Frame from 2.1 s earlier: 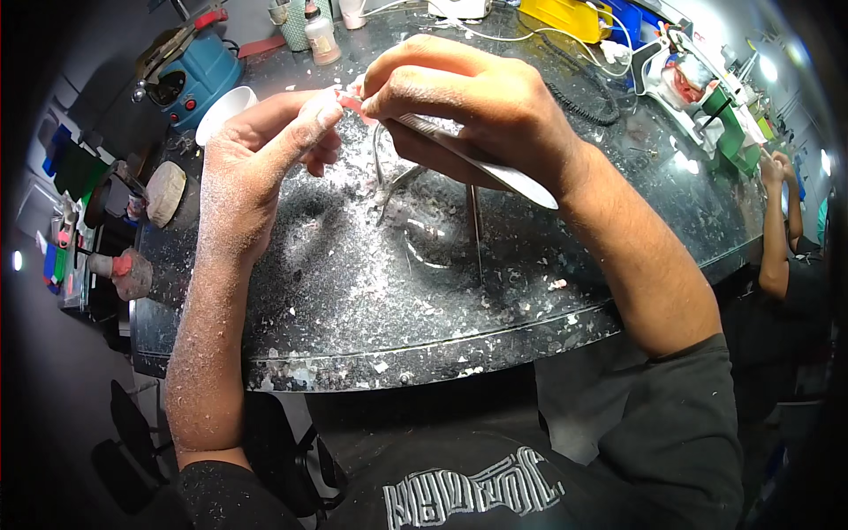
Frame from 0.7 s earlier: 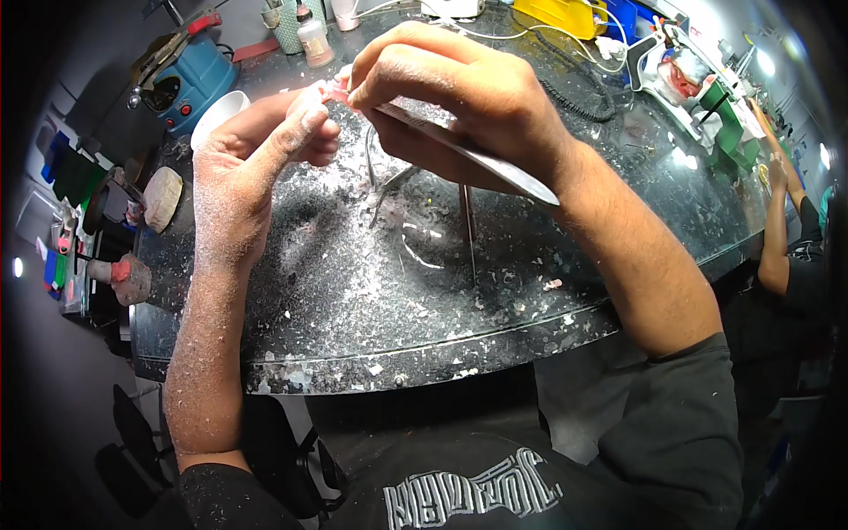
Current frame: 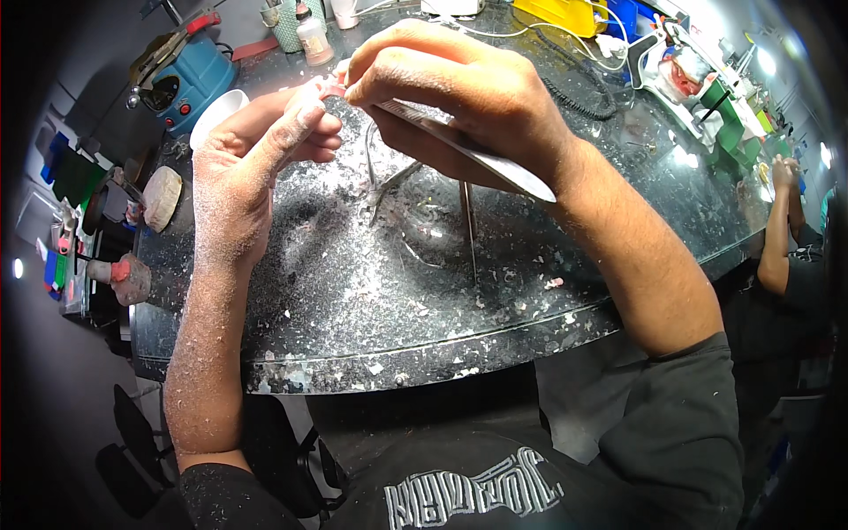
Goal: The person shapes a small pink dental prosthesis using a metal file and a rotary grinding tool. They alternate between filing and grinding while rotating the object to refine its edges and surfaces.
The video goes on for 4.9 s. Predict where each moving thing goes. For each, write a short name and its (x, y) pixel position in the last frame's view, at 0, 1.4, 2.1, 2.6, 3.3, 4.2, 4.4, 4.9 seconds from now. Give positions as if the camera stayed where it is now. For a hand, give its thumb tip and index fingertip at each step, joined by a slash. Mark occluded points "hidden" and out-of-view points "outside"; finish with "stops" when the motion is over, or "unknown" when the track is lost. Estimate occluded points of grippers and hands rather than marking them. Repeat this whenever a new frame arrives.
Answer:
pink dental prosthesis: (333, 89) (334, 79) stops
flat metal file: (458, 143) (462, 138) (463, 136) (465, 138) (462, 134) (452, 156) (456, 155) (466, 176)

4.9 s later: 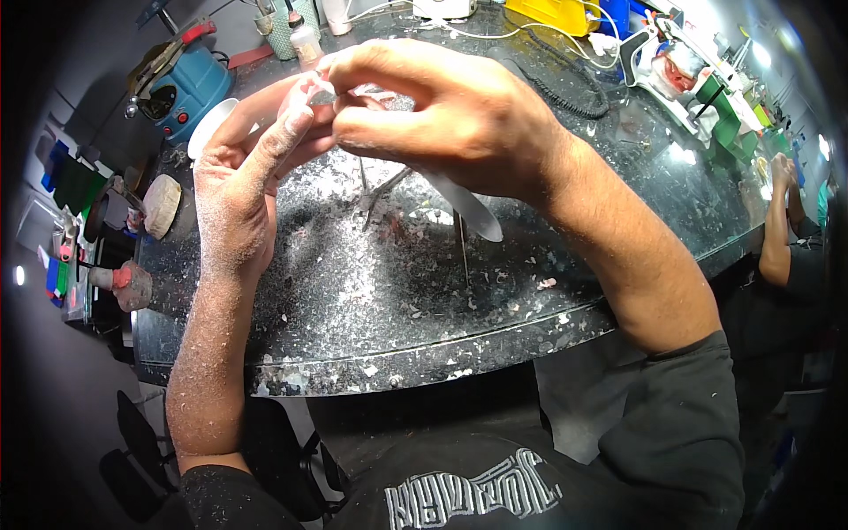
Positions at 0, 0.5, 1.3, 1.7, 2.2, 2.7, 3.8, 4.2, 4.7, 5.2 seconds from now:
pink dental prosthesis: (315, 87) (310, 89) (305, 88) (305, 85) (282, 80) (285, 76) (305, 84) (321, 111) (334, 94) (328, 99)
flat metal file: (440, 182) (387, 163) (391, 126) (402, 116) (394, 167) (387, 180) stops
gray rotary grinding tool: (512, 90) (512, 90) (512, 90) (512, 90) (512, 90) hidden (482, 58) (446, 108) (459, 110) (466, 90)
left hand: (290, 119)/(301, 83) (285, 119)/(302, 83) (270, 110)/(311, 87) (270, 111)/(290, 89) (281, 110)/(274, 91) (283, 109)/(271, 86) (266, 102)/(304, 103) (279, 108)/(330, 117) (292, 117)/(318, 83) (316, 126)/(319, 103)
right hand: (361, 132)/(333, 114) (343, 134)/(317, 115) (357, 95)/(355, 71) (355, 87)/(351, 61) (411, 128)/(372, 114) (447, 64)/(461, 34) (383, 50)/(374, 28) (343, 115)/(348, 66) (355, 112)/(352, 54) (352, 98)/(350, 43)

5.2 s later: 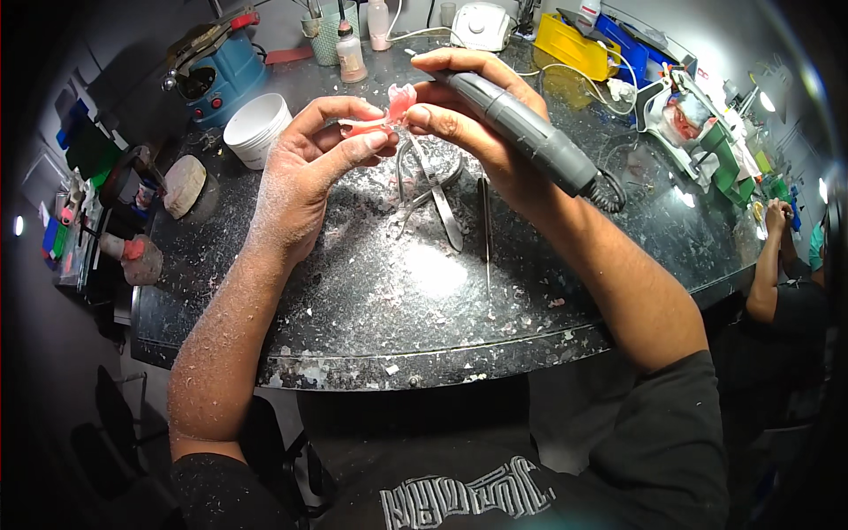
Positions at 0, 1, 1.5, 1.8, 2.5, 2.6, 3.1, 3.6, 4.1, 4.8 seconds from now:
pink dental prosthesis: (388, 111) (374, 100) (371, 105) (368, 107) (362, 111) (360, 112) (356, 107) (358, 111) (369, 119) (371, 112)
gray rotary grinding tool: (518, 127) (526, 176) (505, 208) (503, 204) (508, 194) (509, 196) (507, 195) (509, 194) (499, 171) (494, 169)
left hand: (373, 133)/(374, 113) (365, 127)/(370, 83) (361, 127)/(365, 80) (358, 128)/(363, 79) (360, 133)/(365, 84) (359, 131)/(364, 84) (348, 128)/(364, 90) (347, 128)/(363, 89) (378, 148)/(350, 56) (348, 130)/(338, 78)
right hand: (416, 116)/(417, 63) (415, 136)/(403, 81) (418, 160)/(400, 120) (411, 165)/(397, 119) (401, 165)/(394, 118) (400, 168)/(392, 121) (400, 170)/(389, 129) (405, 174)/(395, 138) (401, 139)/(410, 75) (392, 142)/(406, 79)

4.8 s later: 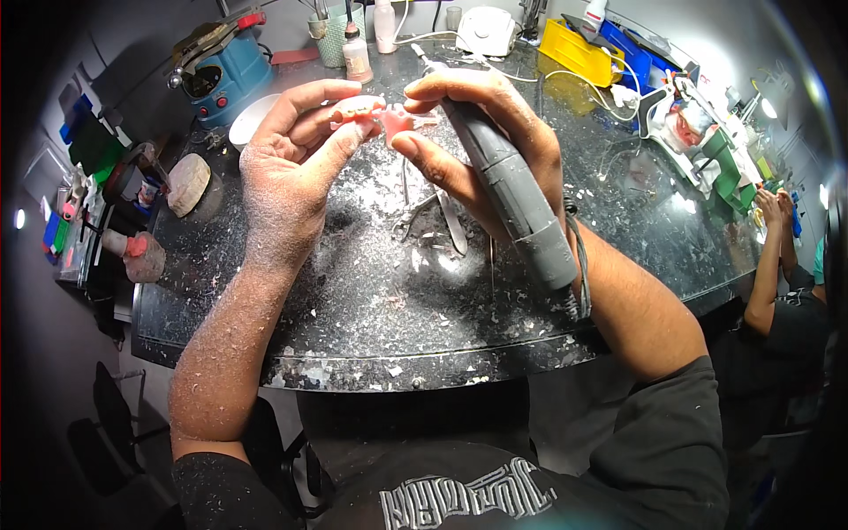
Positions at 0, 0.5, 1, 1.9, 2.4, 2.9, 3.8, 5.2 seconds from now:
pink dental prosthesis: (379, 115) (396, 107) (409, 111) (398, 118) (392, 119) (387, 123) (384, 113) (382, 112)
gray rotary grinding tool: (504, 176) (514, 169) (521, 165) (516, 176) (507, 181) (510, 177) (504, 196) (501, 200)
left hand: (356, 132)/(346, 81) (369, 136)/(364, 107) (383, 143)/(374, 116) (365, 123)/(381, 105) (339, 112)/(374, 112) (340, 120)/(361, 117) (334, 117)/(361, 114) (328, 119)/(357, 113)
right hand: (400, 146)/(416, 84) (418, 134)/(422, 78) (427, 118)/(435, 60) (408, 149)/(430, 75) (422, 142)/(413, 96) (423, 129)/(409, 85) (422, 156)/(412, 112) (415, 162)/(408, 117)

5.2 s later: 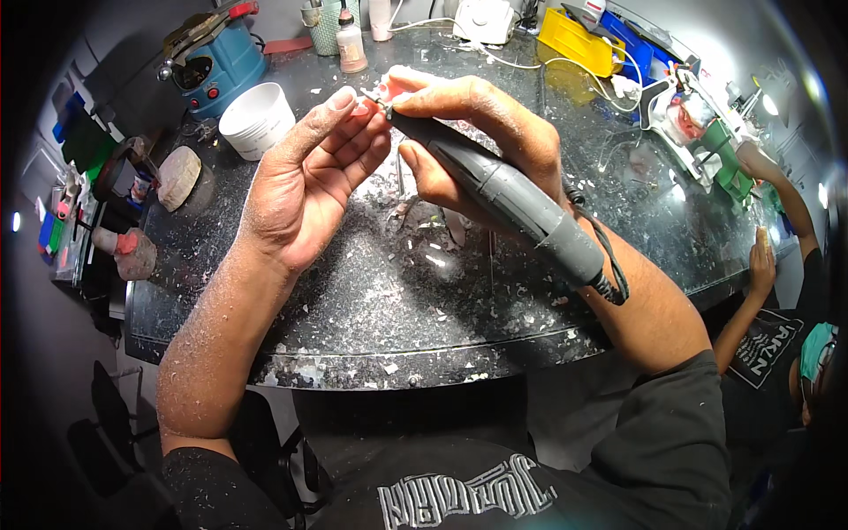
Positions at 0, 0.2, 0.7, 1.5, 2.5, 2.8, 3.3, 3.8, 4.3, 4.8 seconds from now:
left hand: (318, 106)/(349, 100) (319, 106)/(351, 99) (319, 106)/(349, 101) (329, 110)/(341, 100) (345, 112)/(341, 92) (339, 111)/(343, 95) (328, 110)/(342, 110) stops
right hand: (410, 149)/(402, 102) (412, 147)/(405, 101) (411, 147)/(404, 102) (413, 145)/(403, 103) (418, 144)/(405, 99) (405, 156)/(405, 108) (403, 163)/(395, 114) (400, 166)/(394, 112) (400, 168)/(393, 112) (409, 143)/(400, 109)

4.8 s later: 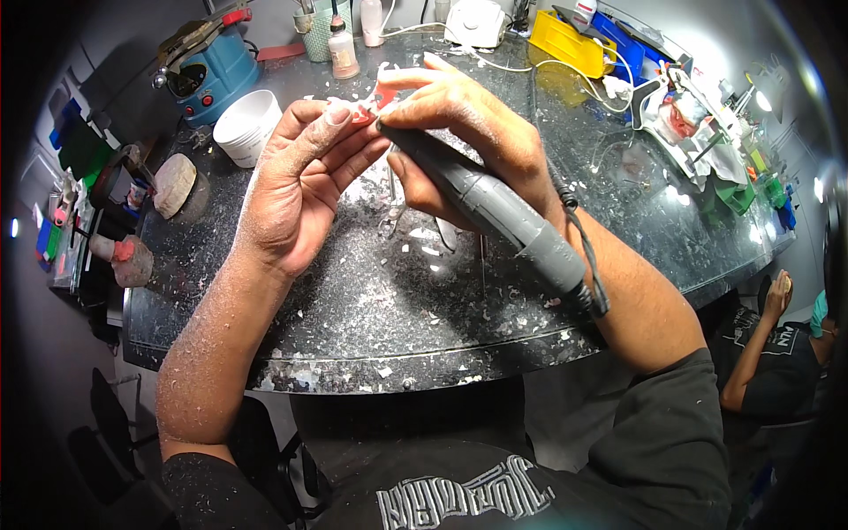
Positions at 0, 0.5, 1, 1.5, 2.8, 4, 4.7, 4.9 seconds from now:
right hand: (399, 149)/(388, 116) (403, 149)/(393, 110) (408, 146)/(394, 109) (395, 163)/(393, 114) (402, 154)/(386, 117) (394, 169)/(384, 125) stops

